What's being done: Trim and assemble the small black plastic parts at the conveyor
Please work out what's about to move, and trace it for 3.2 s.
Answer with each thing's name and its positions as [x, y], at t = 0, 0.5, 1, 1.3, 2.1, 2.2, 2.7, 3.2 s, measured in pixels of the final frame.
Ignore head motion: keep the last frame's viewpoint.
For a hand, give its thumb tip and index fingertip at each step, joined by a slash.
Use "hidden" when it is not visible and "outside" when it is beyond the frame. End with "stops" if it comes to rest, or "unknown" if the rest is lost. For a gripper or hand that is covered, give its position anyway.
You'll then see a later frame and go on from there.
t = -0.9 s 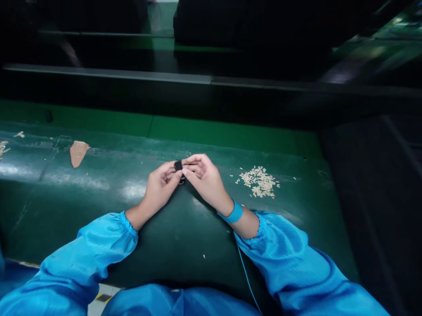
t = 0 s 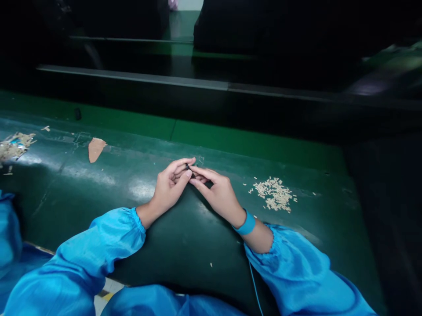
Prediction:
small black plastic part: [189, 170] [173, 227] stops
small black plastic part: [78, 113] [78, 113] [140, 140] [191, 162] [204, 169] [204, 171] [204, 167] [208, 170]
left hand: [190, 173]/[192, 162] [113, 124]/[113, 119] [100, 113]/[94, 108] [186, 154]/[185, 153] [204, 174]/[205, 174] [204, 174]/[206, 175] [205, 173]/[208, 168] [206, 174]/[210, 171]
right hand: [192, 181]/[187, 168] [178, 235]/[174, 232] [201, 180]/[185, 171] [206, 170]/[201, 161] [203, 168]/[197, 161] [203, 168]/[197, 162] [214, 168]/[207, 161] [206, 169]/[202, 164]

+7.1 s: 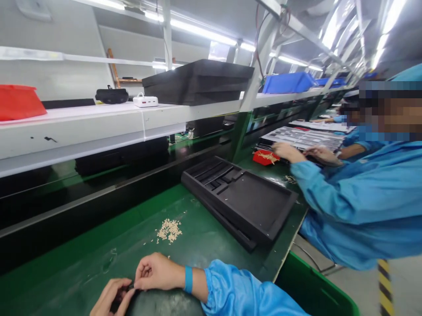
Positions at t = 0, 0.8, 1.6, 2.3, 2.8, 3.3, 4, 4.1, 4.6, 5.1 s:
small black plastic part: [128, 288] [180, 191] [225, 175] [223, 176] [227, 179] [226, 178] hidden hidden hidden hidden
small black plastic part: [128, 288] [181, 190] [225, 175] [224, 176] [227, 179] [226, 178] hidden hidden hidden hidden
right hand: [130, 292]/[137, 284] [190, 191]/[185, 190] [230, 175]/[225, 173] [229, 174]/[224, 173] [232, 183]/[227, 175] [235, 182]/[225, 173] [225, 176]/[226, 173] [225, 177]/[225, 174] [228, 175]/[225, 175] [221, 177]/[225, 174]

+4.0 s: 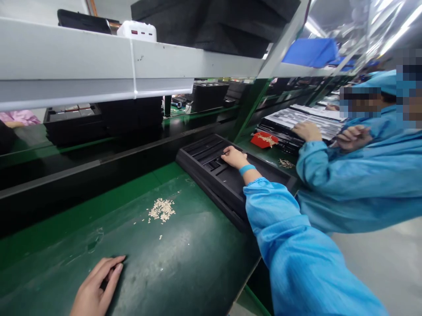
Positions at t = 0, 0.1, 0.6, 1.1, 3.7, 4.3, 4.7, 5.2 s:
left hand: [122, 271]/[123, 263] [122, 270]/[123, 262] [120, 271]/[122, 260] [122, 270]/[123, 261] [120, 270]/[122, 260] [121, 270]/[123, 261] [118, 267]/[121, 262] [96, 264]/[103, 259]
right hand: [222, 156]/[223, 152] [222, 156]/[223, 153] [226, 155]/[223, 154] [219, 156]/[222, 153] [214, 160]/[207, 165] [223, 153]/[222, 154] [227, 145]/[224, 145] [139, 257]/[138, 257]

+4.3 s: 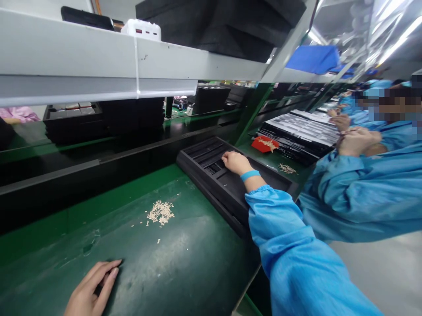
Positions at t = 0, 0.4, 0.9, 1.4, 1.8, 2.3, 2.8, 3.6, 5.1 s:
small black plastic part: hidden hidden outside outside outside outside [29, 232] [109, 252] [117, 248]
left hand: [118, 273]/[120, 264] [114, 270]/[118, 265] [92, 266]/[99, 261] [42, 287]/[60, 277] [73, 274]/[82, 273] [63, 252]/[62, 251] [35, 231]/[33, 233] [124, 249]/[121, 241] [125, 252]/[129, 253]
right hand: [225, 155]/[224, 156] [230, 148]/[226, 148] [137, 261]/[135, 261] [118, 268]/[116, 263] outside/[117, 315] outside [119, 310]/[124, 313] [130, 239]/[144, 239] [122, 247]/[110, 247]

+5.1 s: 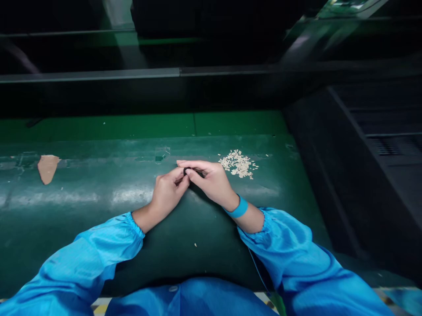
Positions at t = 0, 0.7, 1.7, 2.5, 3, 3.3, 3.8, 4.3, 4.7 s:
small black plastic part: [187, 171] [188, 170] [185, 171] [188, 172] [186, 172] [187, 172] [195, 190] [175, 234] [175, 234]
small black plastic part: [33, 123] [33, 123] [33, 123] [33, 123] [33, 123] [33, 123] [33, 123] [111, 143] [175, 160]
left hand: [188, 176]/[190, 179] [189, 176]/[192, 168] [186, 176]/[189, 176] [193, 174]/[193, 168] [192, 178]/[195, 171] [189, 177]/[194, 169] [153, 156]/[156, 147] [78, 117]/[74, 116] [173, 148]/[173, 151]
right hand: [189, 172]/[179, 166] [188, 171]/[183, 163] [188, 171]/[179, 164] [198, 165]/[191, 159] [187, 170]/[185, 166] [188, 173]/[185, 164] [183, 182]/[177, 179] [165, 214]/[156, 214] [193, 158]/[189, 156]

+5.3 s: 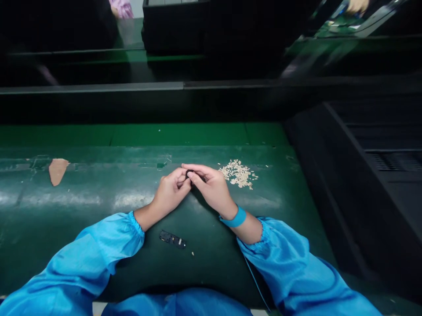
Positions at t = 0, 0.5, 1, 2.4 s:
left hand: [190, 181]/[191, 180] [189, 181]/[190, 183] [190, 175]/[192, 168] [187, 173]/[184, 167]
right hand: [189, 174]/[183, 167] [190, 175]/[184, 169] [207, 169]/[202, 164] [189, 180]/[187, 176]

